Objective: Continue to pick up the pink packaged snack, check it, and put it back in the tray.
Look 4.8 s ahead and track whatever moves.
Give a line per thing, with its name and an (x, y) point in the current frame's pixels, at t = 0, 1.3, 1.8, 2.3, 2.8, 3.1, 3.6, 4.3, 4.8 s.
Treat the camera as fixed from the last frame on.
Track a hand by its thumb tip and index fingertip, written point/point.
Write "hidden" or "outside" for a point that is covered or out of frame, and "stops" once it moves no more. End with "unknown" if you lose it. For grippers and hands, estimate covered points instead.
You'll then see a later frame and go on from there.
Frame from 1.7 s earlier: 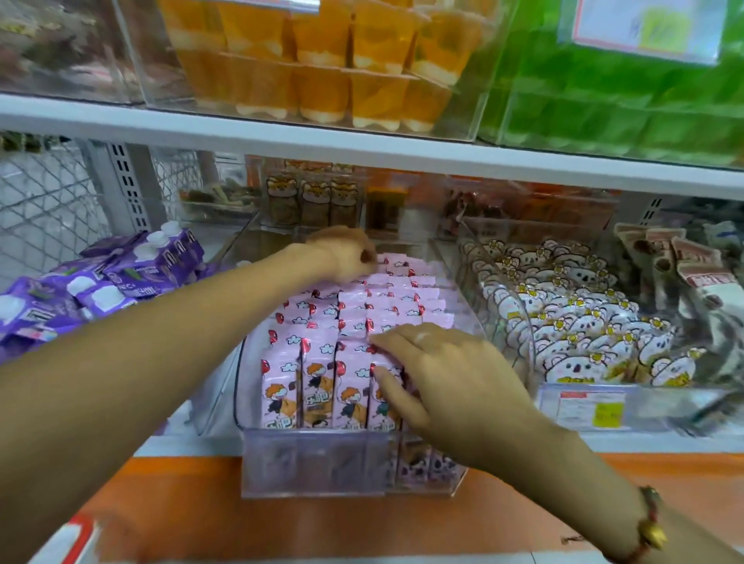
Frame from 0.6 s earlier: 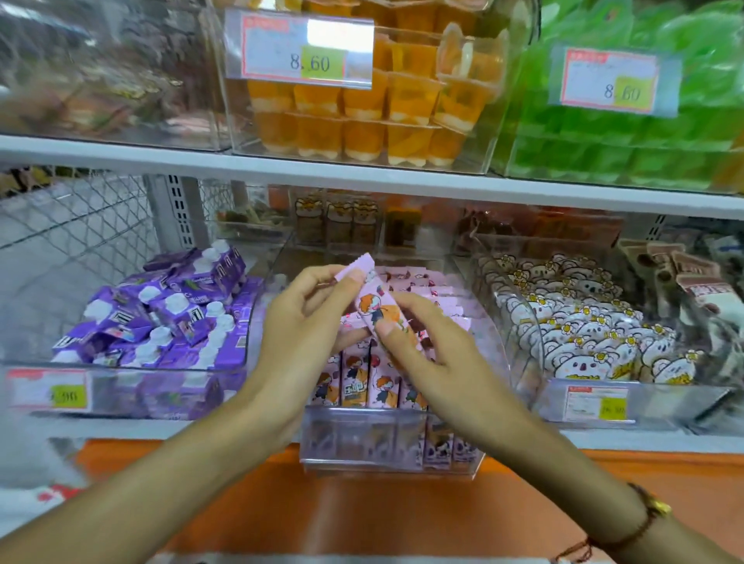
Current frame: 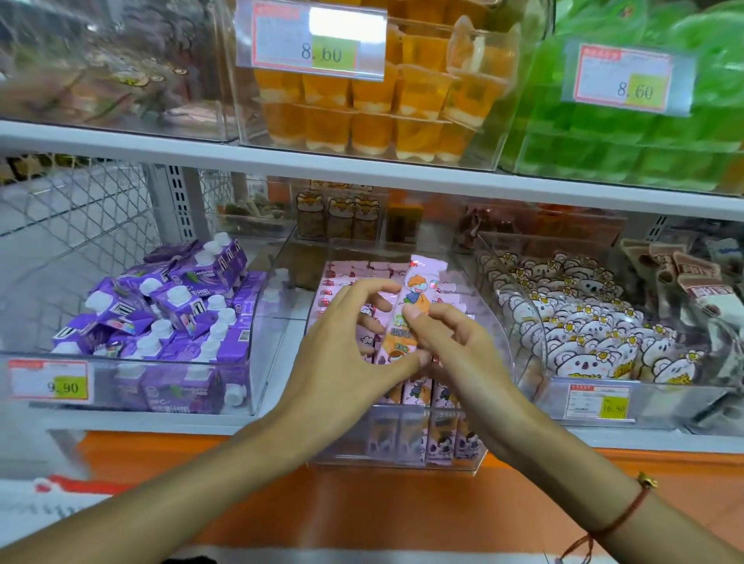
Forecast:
pink packaged snack: (410, 309) (399, 289) (392, 302) (374, 285) (405, 280) (367, 228) (385, 253) hidden hidden
left hand: (431, 354)/(410, 286) (382, 292)/(402, 280) (393, 287)/(396, 292) (389, 299)/(347, 246) (375, 293)/(380, 260) (370, 238)/(353, 220) (388, 249)/(382, 230) (400, 277)/(401, 274) (398, 239)/(398, 241)
right hand: (401, 311)/(400, 318) (411, 315)/(403, 280) (418, 313)/(401, 297) (397, 331)/(402, 296) (457, 274)/(441, 277) (400, 294)/(404, 271) (380, 298)/(392, 294) (399, 361)/(395, 326) (403, 364)/(396, 331)

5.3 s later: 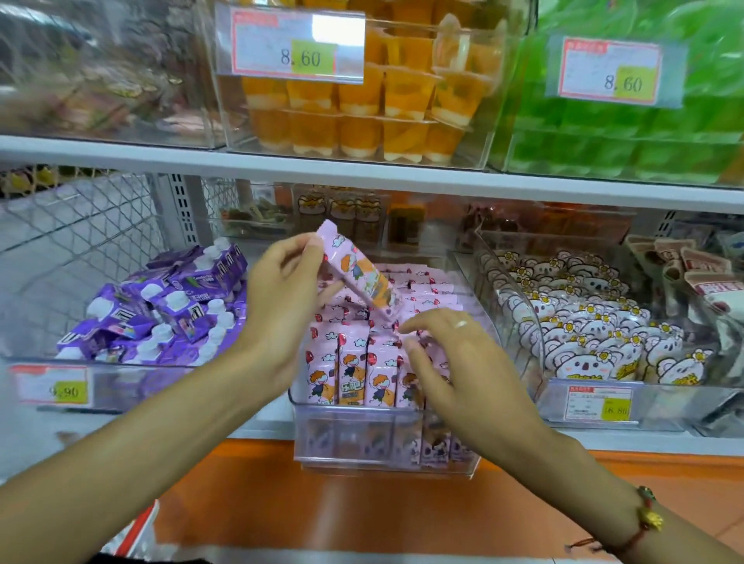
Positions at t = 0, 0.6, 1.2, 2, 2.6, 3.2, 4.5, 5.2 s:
pink packaged snack: (358, 272) (394, 313) (401, 309) (390, 295) (393, 304) (395, 310) (372, 244) (401, 273)
left hand: (317, 238)/(326, 238) (375, 323)/(382, 299) (402, 346)/(384, 296) (384, 324)/(387, 284) (385, 307)/(398, 287) (393, 331)/(389, 295) (368, 248)/(355, 226) (401, 273)/(402, 248)
right hand: (404, 338)/(394, 326) (396, 312)/(388, 308) (413, 299)/(391, 286) (405, 313)/(405, 299) (418, 298)/(409, 269) (415, 316)/(406, 289) (387, 355)/(388, 328) (405, 393)/(405, 376)

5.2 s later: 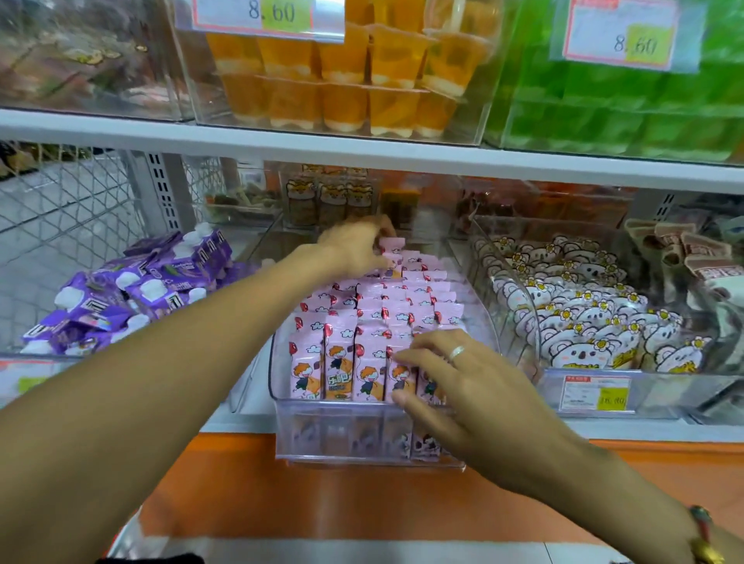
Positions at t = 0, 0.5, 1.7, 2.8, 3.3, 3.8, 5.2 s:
pink packaged snack: hidden hidden (380, 322) (375, 307) (388, 313) (400, 290) (372, 238)
left hand: (392, 260)/(393, 234) (403, 279)/(401, 277) (350, 278)/(358, 262) (381, 317)/(374, 288) (382, 297)/(394, 286) (409, 323)/(394, 275) (371, 240)/(357, 218)
right hand: (393, 388)/(394, 369) (403, 380)/(400, 354) (373, 302)/(373, 290) (393, 290)/(392, 270) (408, 275)/(408, 274) (406, 276)/(412, 262) (385, 360)/(373, 322)

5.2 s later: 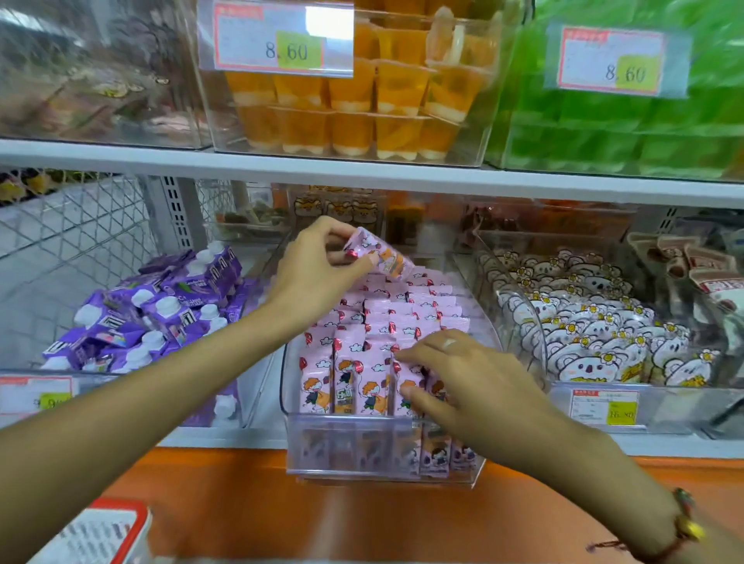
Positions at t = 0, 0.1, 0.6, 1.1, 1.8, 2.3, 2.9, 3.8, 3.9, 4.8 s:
pink packaged snack: (379, 255) (380, 265) (402, 274) hidden hidden hidden hidden hidden hidden hidden
pink packaged snack: hidden hidden hidden hidden (395, 276) (364, 313) (393, 313) (393, 324) (396, 333) (393, 290)
left hand: (378, 256)/(365, 235) (382, 266)/(371, 243) (404, 270)/(397, 258) (404, 290)/(400, 291) (389, 244)/(389, 239) (341, 258)/(346, 255) (408, 357)/(388, 304) (400, 316)/(400, 317) (400, 309)/(410, 340) (377, 317)/(384, 280)
right hand: (393, 374)/(381, 337) (397, 373)/(381, 336) (401, 378)/(385, 343) (407, 376)/(388, 347) (418, 363)/(407, 342) (379, 323)/(376, 284) (384, 312)/(383, 313) (402, 295)/(401, 289) (402, 290)/(402, 292) (411, 310)/(419, 247)

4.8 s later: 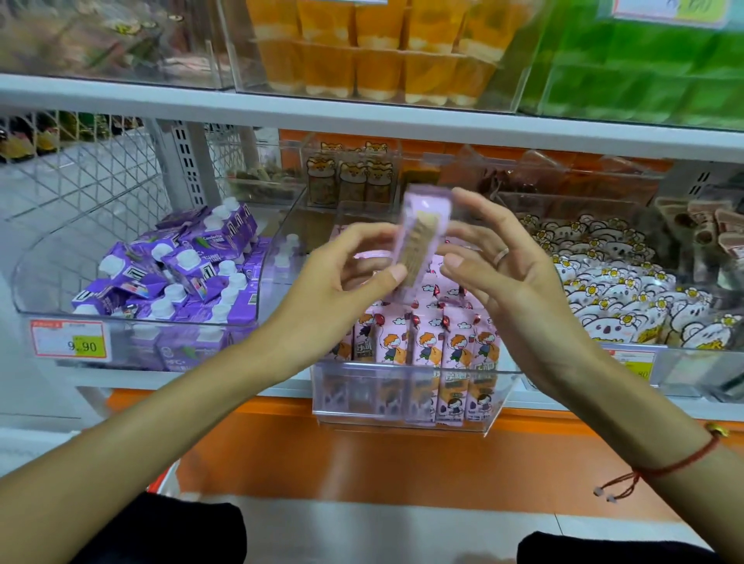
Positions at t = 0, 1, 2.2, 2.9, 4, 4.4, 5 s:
pink packaged snack: (418, 242) (373, 219) hidden hidden hidden hidden hidden
pink packaged snack: hidden hidden hidden (420, 262) (411, 258) (412, 252) (406, 253)
left hand: (401, 269)/(409, 232) (363, 226)/(350, 192) (424, 267)/(413, 276) (421, 226)/(422, 226) (382, 249)/(376, 224) (431, 292)/(399, 249) (413, 277)/(405, 239)
right hand: (437, 261)/(447, 197) (454, 242)/(446, 219) (437, 286)/(420, 254) (424, 324)/(414, 299) (410, 265)/(395, 259) (408, 272)/(406, 258) (413, 256)/(407, 235)

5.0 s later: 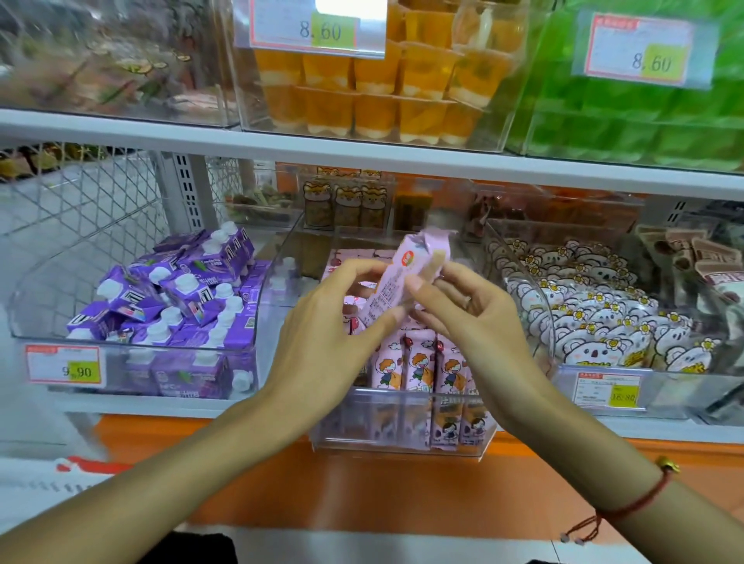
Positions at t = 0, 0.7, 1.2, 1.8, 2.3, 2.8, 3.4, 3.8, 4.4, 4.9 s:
pink packaged snack: (401, 281) (405, 277) (398, 258) (422, 265) (358, 233) (411, 234) (420, 315) hidden hidden hidden
pink packaged snack: hidden hidden hidden hidden hidden hidden hidden (425, 323) (419, 290) (399, 281)
left hand: (408, 304)/(400, 268) (397, 306)/(404, 262) (398, 296)/(385, 253) (416, 311)/(409, 269) (375, 261)/(360, 222) (423, 257)/(408, 208) (424, 315)/(424, 310) (428, 308)/(427, 312) (422, 250)/(421, 250) (387, 241)/(389, 242)
right hand: (408, 285)/(402, 264) (413, 297)/(415, 248) (412, 296)/(422, 239) (423, 276)/(421, 241) (412, 344)/(404, 303) (418, 346)/(401, 310) (421, 350)/(400, 316) (445, 320)/(431, 286) (429, 343)/(413, 319) (413, 287)/(402, 262)

